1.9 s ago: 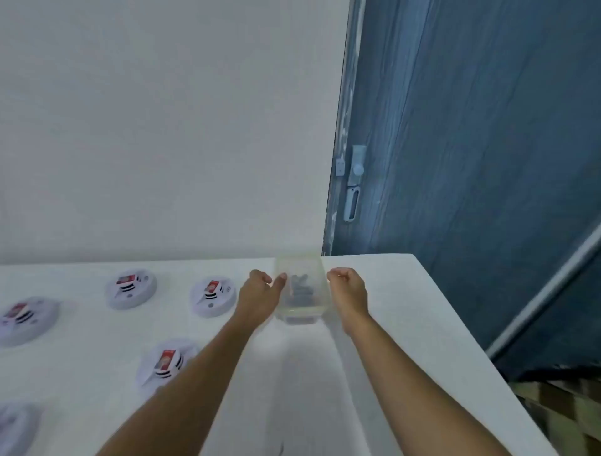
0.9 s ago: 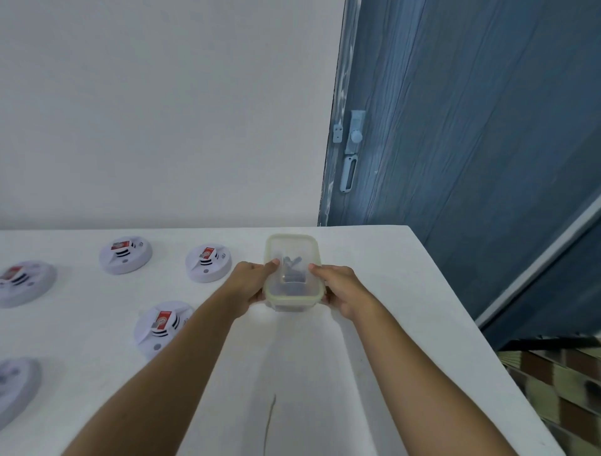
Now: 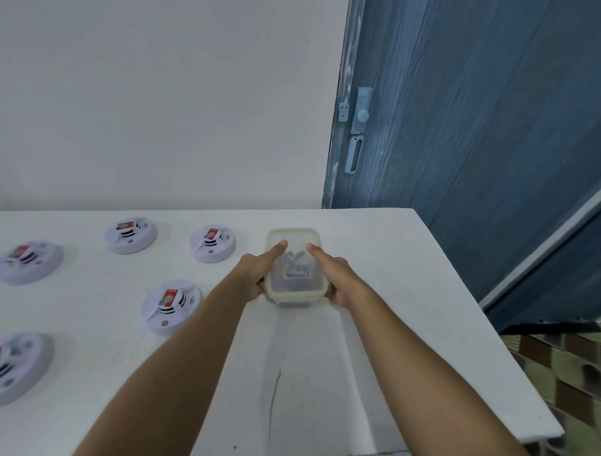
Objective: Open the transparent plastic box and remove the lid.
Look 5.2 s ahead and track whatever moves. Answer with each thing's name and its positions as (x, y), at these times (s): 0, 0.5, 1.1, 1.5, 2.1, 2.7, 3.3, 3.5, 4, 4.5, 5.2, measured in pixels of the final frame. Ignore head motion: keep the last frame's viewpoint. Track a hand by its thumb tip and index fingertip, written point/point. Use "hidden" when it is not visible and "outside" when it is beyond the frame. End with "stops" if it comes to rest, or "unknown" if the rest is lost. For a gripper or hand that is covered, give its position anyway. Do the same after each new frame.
transparent plastic battery box: (296, 273) (297, 273) (296, 267) (296, 264) (302, 262) (294, 274) (293, 273) (294, 273) (295, 268) (292, 251) (292, 251)
clear lid with green rim: (296, 263) (297, 264) (296, 259) (296, 260) (299, 256) (295, 265) (294, 263) (295, 262) (294, 258) (296, 233) (302, 320)
left hand: (288, 239)/(277, 266) (287, 242)/(262, 251) (279, 328)/(289, 301) (290, 298)/(300, 276) (318, 279)/(299, 275) (305, 218)/(292, 235) (303, 214)/(294, 223) (297, 230)/(292, 218) (283, 256)/(260, 250) (280, 228)/(257, 217) (274, 311)/(257, 298)
right hand: (306, 245)/(304, 262) (307, 245)/(308, 260) (308, 249)/(314, 265) (348, 240)/(328, 256) (325, 244)/(317, 255) (316, 238)/(313, 248) (315, 237)/(316, 247) (315, 237)/(318, 246) (311, 249)/(320, 255) (316, 224)/(329, 227) (327, 295)/(336, 288)

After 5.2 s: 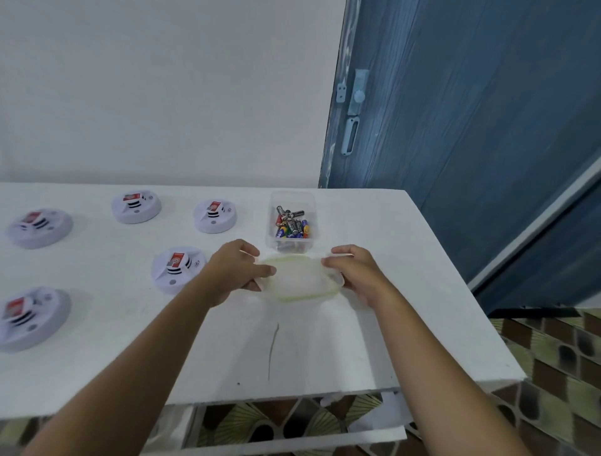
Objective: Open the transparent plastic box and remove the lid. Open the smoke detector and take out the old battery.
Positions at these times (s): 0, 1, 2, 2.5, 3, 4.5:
clear lid with green rim: (299, 278) (291, 301) stops
round white smoke detector: (178, 268) (178, 268) (192, 247) (222, 248) (246, 247) (254, 247)
white detector back plate: hidden hidden (190, 247) (211, 247) (239, 246) (177, 262)
left hand: (274, 272)/(258, 261) (269, 275)/(252, 261) (171, 229)/(200, 230) (186, 215)/(185, 242) (240, 243)/(226, 240) (179, 253)/(194, 254)
right hand: (322, 260)/(330, 255) (307, 275)/(316, 254) (227, 233)/(222, 234) (235, 225)/(204, 225) (246, 220)/(236, 226) (251, 224)/(249, 217)

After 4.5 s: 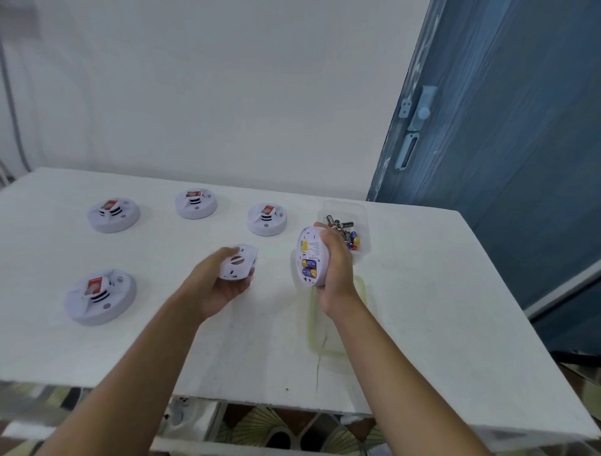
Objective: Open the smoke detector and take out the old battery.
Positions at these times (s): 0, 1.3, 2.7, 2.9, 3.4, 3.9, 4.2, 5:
round white smoke detector: (313, 256) (329, 257) (379, 279) (386, 282) (389, 278) (386, 276) (379, 275) (380, 275)
white detector back plate: (238, 261) (226, 274) stops
blue and yellow battery: (309, 264) (321, 263) (358, 278) (336, 281) (351, 290) hidden hidden hidden
blue and yellow battery: (309, 273) (321, 272) (371, 289) (377, 294) (379, 292) (374, 288) (370, 289) (351, 299)
left hand: (239, 253)/(251, 255) (324, 272)/(315, 264) (351, 274)/(348, 266) (332, 282)/(347, 270) (375, 299)/(368, 271) (375, 300)/(363, 284) (374, 301)/(363, 285) (362, 285)/(373, 292)
right hand: (315, 233)/(310, 226) (334, 244)/(327, 228) (380, 268)/(375, 249) (389, 271)/(384, 253) (394, 267)/(385, 248) (394, 265)/(383, 247) (385, 263)/(375, 245) (386, 264)/(380, 249)

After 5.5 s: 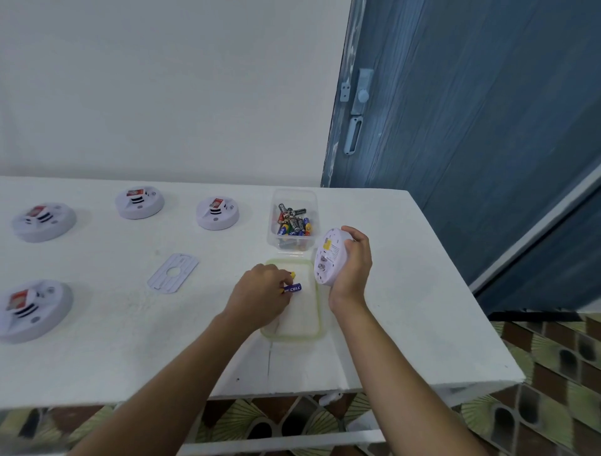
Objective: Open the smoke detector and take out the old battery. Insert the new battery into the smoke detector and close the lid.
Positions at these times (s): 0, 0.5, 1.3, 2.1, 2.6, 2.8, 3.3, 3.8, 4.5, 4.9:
round white smoke detector: (330, 256) (334, 240) (342, 225) (344, 228) (338, 233) (333, 235) (336, 235) (348, 224) stops
left hand: (287, 288)/(290, 281) (285, 223)/(293, 226) (293, 227)/(290, 216) (328, 223)/(327, 219) (331, 241)/(331, 229) (327, 247)/(327, 237) (330, 248)/(329, 237) (335, 238)/(335, 225) (313, 208)/(318, 207) (310, 212)/(317, 213)
right hand: (344, 243)/(339, 229) (349, 228)/(342, 214) (358, 211)/(350, 198) (364, 214)/(352, 202) (356, 220)/(342, 207) (350, 222)/(337, 209) (353, 221)/(341, 211) (370, 213)/(352, 197) (373, 213)/(352, 192) (373, 218)/(356, 196)

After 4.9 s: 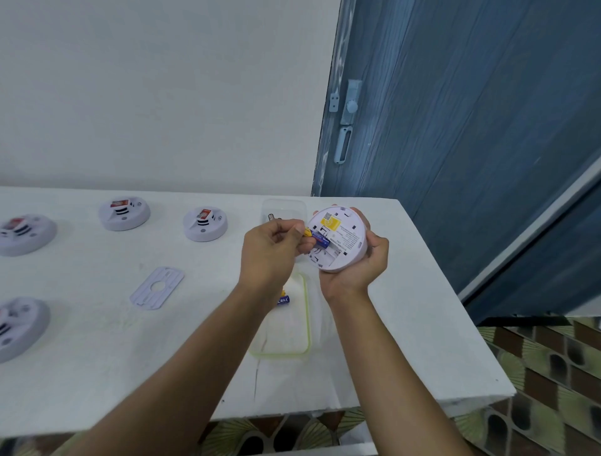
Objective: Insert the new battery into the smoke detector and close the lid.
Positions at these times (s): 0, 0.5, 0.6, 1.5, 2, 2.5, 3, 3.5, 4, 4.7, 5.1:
round white smoke detector: (336, 238) (332, 234) (330, 234) (342, 239) (344, 236) (342, 236) (325, 241) (293, 252) (269, 262) (246, 262) (247, 261)
white detector back plate: (157, 287) (157, 287) (157, 287) (157, 287) (157, 287) (157, 287) (157, 287) (157, 287) (157, 287) (165, 273) (188, 241)
blue and yellow battery: (317, 238) (324, 243) (323, 243) (334, 244) (336, 240) (333, 242) (316, 246) (284, 259) (262, 269) (240, 268) (239, 268)
blue and yellow battery: hidden hidden hidden hidden hidden (309, 234) (310, 253) (278, 265) (259, 278) (236, 277) (236, 277)
left hand: (298, 226)/(304, 226) (312, 228)/(318, 234) (313, 228)/(319, 233) (266, 232)/(272, 231) (280, 225)/(284, 223) (327, 235)/(317, 234) (315, 258)/(313, 253) (285, 275)/(266, 280) (211, 280)/(205, 286) (161, 265)/(160, 283) (191, 232)/(201, 241)
right hand: (362, 231)/(345, 210) (356, 228)/(340, 207) (353, 226)/(337, 207) (361, 228)/(350, 215) (364, 223)/(352, 212) (363, 226)/(350, 211) (349, 232)/(333, 215) (315, 240)/(299, 223) (287, 247)/(271, 231) (264, 244)/(249, 230) (266, 243)/(250, 231)

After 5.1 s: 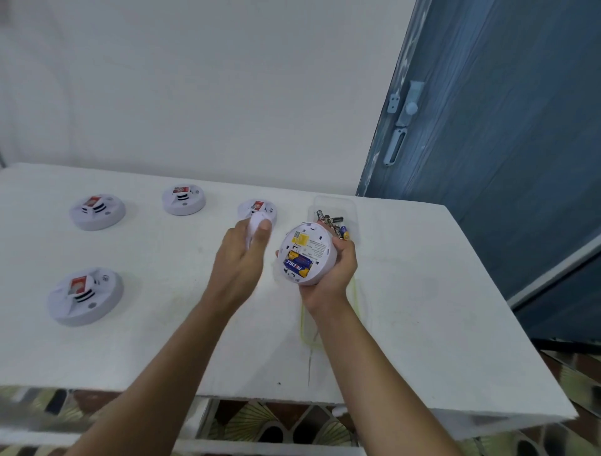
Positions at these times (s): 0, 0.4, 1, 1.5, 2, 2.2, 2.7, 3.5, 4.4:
round white smoke detector: (307, 253) (313, 252) (315, 247) (315, 248) (313, 248) (313, 251) (306, 244) (280, 246) (268, 246)
white detector back plate: (257, 229) (291, 241) (308, 245) (308, 245) (307, 247) (308, 249) (303, 237) hidden hidden
left hand: (267, 220)/(269, 230) (315, 236)/(284, 214) (317, 237)/(305, 219) (315, 239)/(299, 223) (315, 253)/(298, 220) (313, 261)/(301, 225) (294, 269)/(291, 237) (271, 254)/(268, 231) (260, 262)/(255, 232)
right hand: (328, 237)/(311, 224) (330, 237)/(315, 222) (331, 233)/(317, 221) (332, 234)/(319, 219) (334, 230)/(313, 220) (333, 233)/(313, 224) (327, 225)/(303, 224) (300, 227)/(294, 231) (288, 234)/(291, 234)

